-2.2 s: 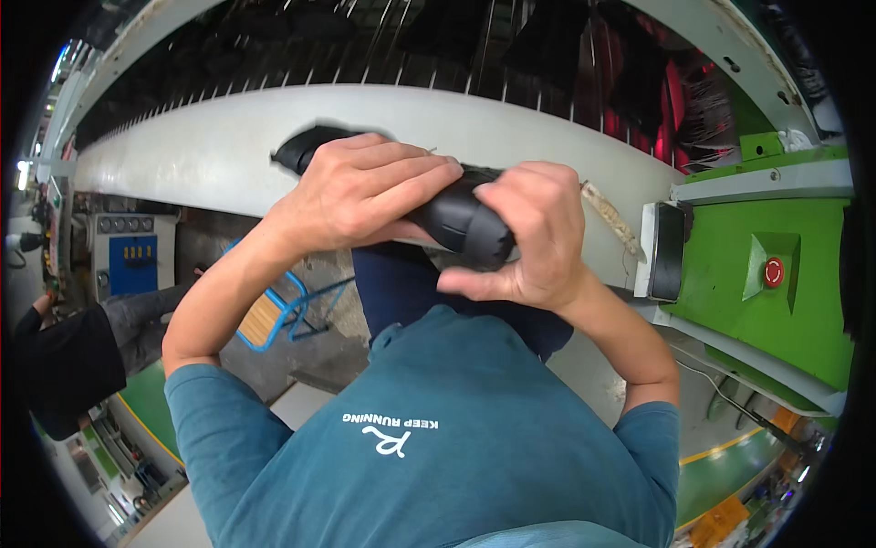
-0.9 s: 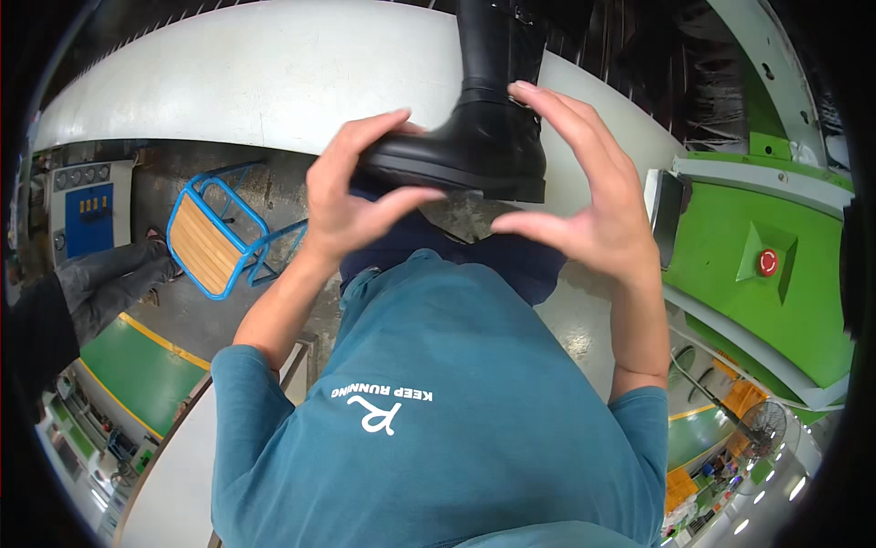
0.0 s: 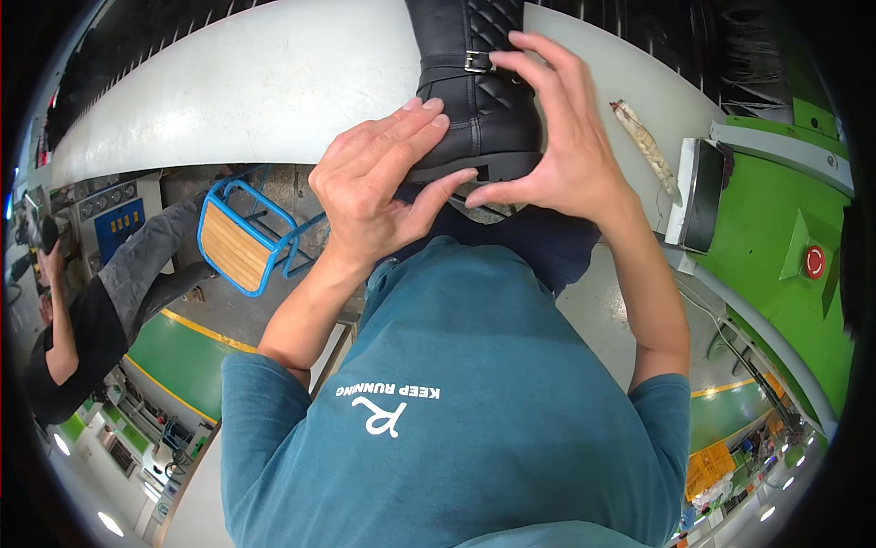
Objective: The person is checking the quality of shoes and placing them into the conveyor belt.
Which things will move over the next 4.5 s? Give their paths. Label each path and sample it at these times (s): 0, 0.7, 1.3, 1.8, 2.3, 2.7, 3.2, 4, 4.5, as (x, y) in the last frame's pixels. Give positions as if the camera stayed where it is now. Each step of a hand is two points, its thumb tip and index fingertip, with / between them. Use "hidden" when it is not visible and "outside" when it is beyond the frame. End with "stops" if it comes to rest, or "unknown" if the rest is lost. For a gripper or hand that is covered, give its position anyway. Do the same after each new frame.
black quilted buckle boot: (472, 82) (442, 139) hidden hidden hidden hidden hidden hidden hidden
black quilted buckle boot: hidden hidden hidden hidden hidden outside (499, 95) (567, 143) (522, 141)
left hand: (453, 169)/(443, 120) (433, 312)/(288, 202) unknown
right hand: (478, 189)/(496, 61) (389, 192)/(430, 59) (430, 13)/outside outside unknown

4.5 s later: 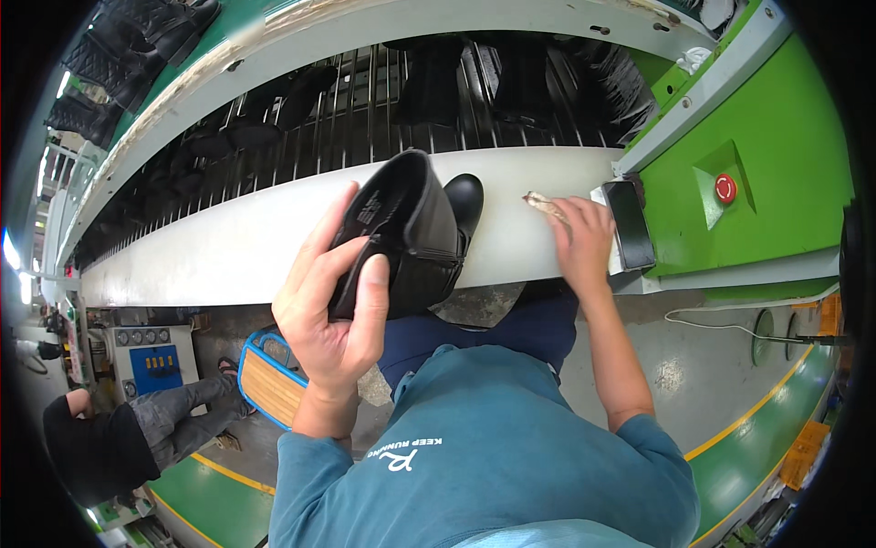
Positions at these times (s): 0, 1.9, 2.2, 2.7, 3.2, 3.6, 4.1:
black quilted buckle boot: (418, 240) (512, 313) (504, 308) (508, 308) (503, 309) stops
left hand: (375, 255)/(367, 235) (452, 160)/(463, 144) (478, 207)/(469, 149) (487, 212)/(472, 156) (475, 199)/(469, 153) (465, 194)/(460, 154) (474, 202)/(464, 157)
right hand: (552, 223)/(560, 202) (539, 266)/(492, 228) (530, 270)/(480, 236) (529, 268)/(476, 235) (523, 272)/(476, 240) stops

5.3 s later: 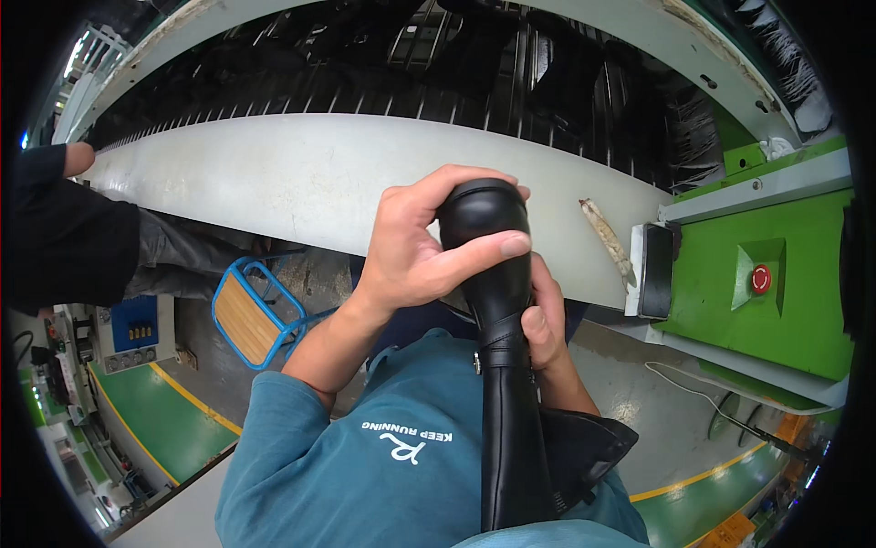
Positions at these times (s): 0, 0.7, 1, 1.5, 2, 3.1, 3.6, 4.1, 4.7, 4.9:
black quilted buckle boot: (506, 349) (506, 358) (509, 358) (493, 208) (470, 213) (463, 187) (421, 160) (432, 152) (433, 189) (385, 215)
black boot sole: (482, 186) (451, 240) (450, 246) (484, 330) (453, 310) hidden (513, 170) (520, 160) (524, 190) (457, 244)
left hand: (509, 239)/(509, 181) (417, 294)/(418, 205) (424, 313)/(431, 236) (438, 345)/(432, 263) (476, 331)/(460, 269) (451, 291)/(444, 253) (441, 187)/(421, 130) (463, 191)/(439, 131) (444, 235)/(445, 161) (395, 243)/(410, 183)
right hand: (539, 313)/(497, 245) (522, 294)/(529, 271) (527, 293)/(524, 267) (548, 218)/(535, 205) (474, 319)/(483, 291) (508, 232)/(526, 171) (564, 143)/(539, 111) (553, 132)/(511, 122) (528, 186)/(514, 155) (429, 278)/(457, 197)

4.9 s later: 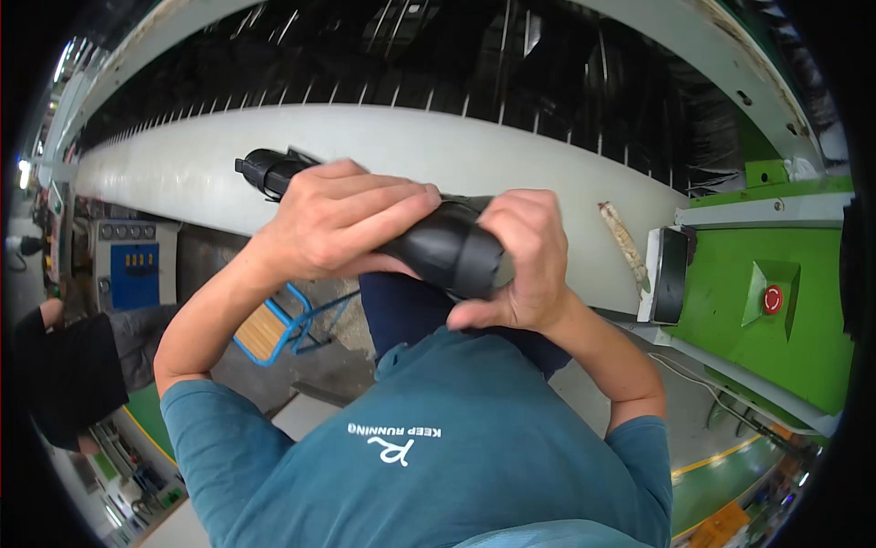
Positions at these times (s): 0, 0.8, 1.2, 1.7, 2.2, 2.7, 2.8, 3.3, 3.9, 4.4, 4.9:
black quilted buckle boot: (404, 230) (381, 204) (410, 202) (496, 200) (495, 196) (500, 196) (510, 203) (315, 265) hidden hidden hidden
black boot sole: (482, 263) (407, 270) (432, 289) (475, 273) (481, 269) (493, 271) (497, 284) (378, 57) hidden hidden hidden
left hand: (413, 257)/(431, 194) (407, 283)/(378, 220) (440, 291)/(380, 219) (458, 285)/(458, 235) (473, 271)/(470, 227) (473, 273)/(467, 233) (470, 280)/(466, 244) (386, 300)/(340, 224) unknown
right hand: (452, 299)/(484, 213) (435, 269)/(452, 224) (449, 296)/(437, 176) (504, 281)/(506, 258) (501, 280)/(508, 255) (496, 273)/(550, 157) (510, 223)/(536, 162) (407, 375)/(409, 227) (481, 148)/(488, 105) (383, 12)/outside (311, 49)/(316, 39)

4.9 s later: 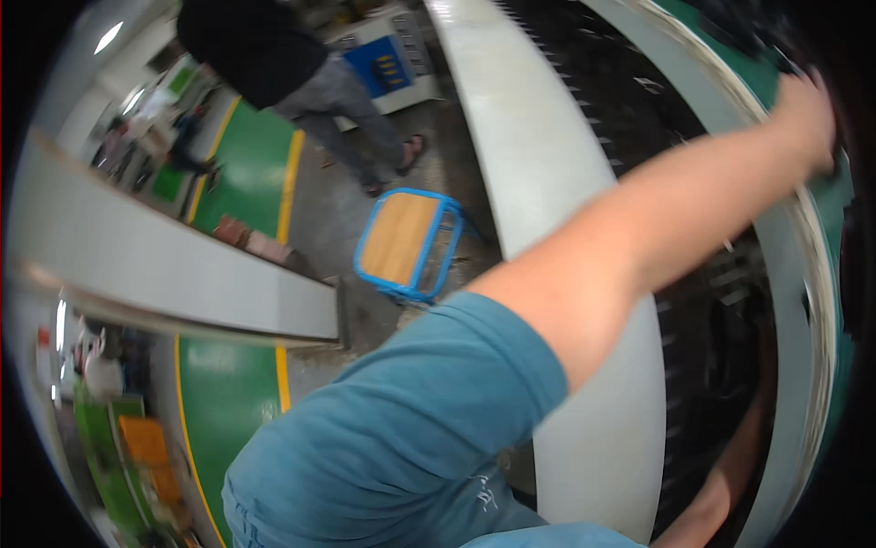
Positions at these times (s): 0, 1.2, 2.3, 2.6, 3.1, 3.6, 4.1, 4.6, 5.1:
black quilted buckle boot: hidden outside outside (490, 518) (473, 522) outside outside outside outside
black boot sole: hidden hidden hidden hidden (762, 457) (649, 400) (620, 487) (650, 519) (641, 524)
right hand: (694, 236)/(698, 222) outside outside (521, 482)/(553, 475) (496, 484)/(531, 482) outside/(579, 538) outside/(583, 513) outside/(587, 495) outside/(580, 493)

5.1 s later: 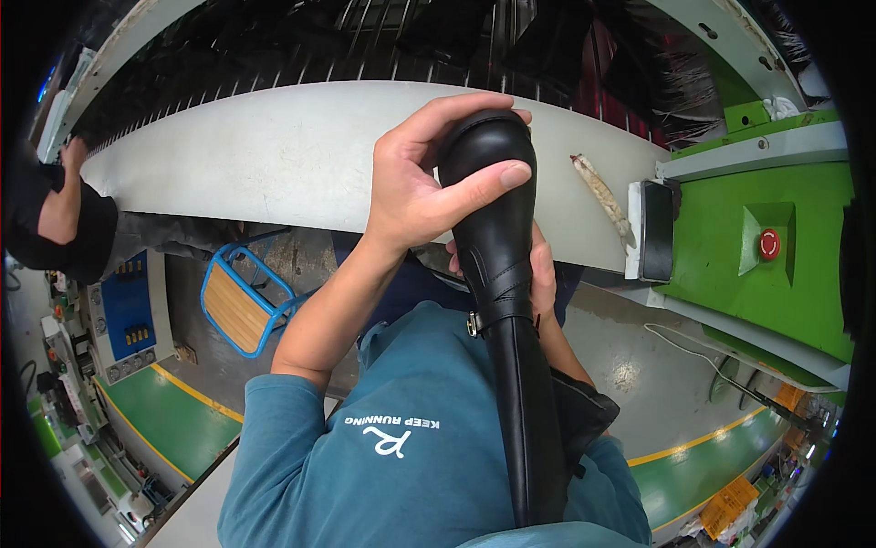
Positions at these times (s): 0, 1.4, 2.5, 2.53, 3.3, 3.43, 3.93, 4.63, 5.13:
black quilted buckle boot: (504, 304) (492, 337) (548, 311) (552, 305) (463, 158) (463, 160) (474, 165) (405, 151) (414, 154)
black boot sole: (486, 118) (478, 157) (444, 197) (435, 197) (434, 259) (428, 262) (472, 249) (546, 169) (518, 150)
left hand: (521, 172)/(507, 101) (507, 228)/(504, 146) (435, 275)/(434, 187) (433, 280)/(428, 183) (452, 279)/(440, 219) (452, 276)/(442, 225) (442, 271)/(433, 235) (430, 181)/(414, 103) (441, 191)/(412, 121)
right hand: (555, 245)/(479, 203) (523, 274)/(470, 225) (557, 232)/(549, 196) (553, 234)/(546, 186) (468, 272)/(470, 232) (464, 267)/(469, 242) (501, 158)/(523, 144) (572, 124)/(582, 70) (546, 127)/(494, 109)

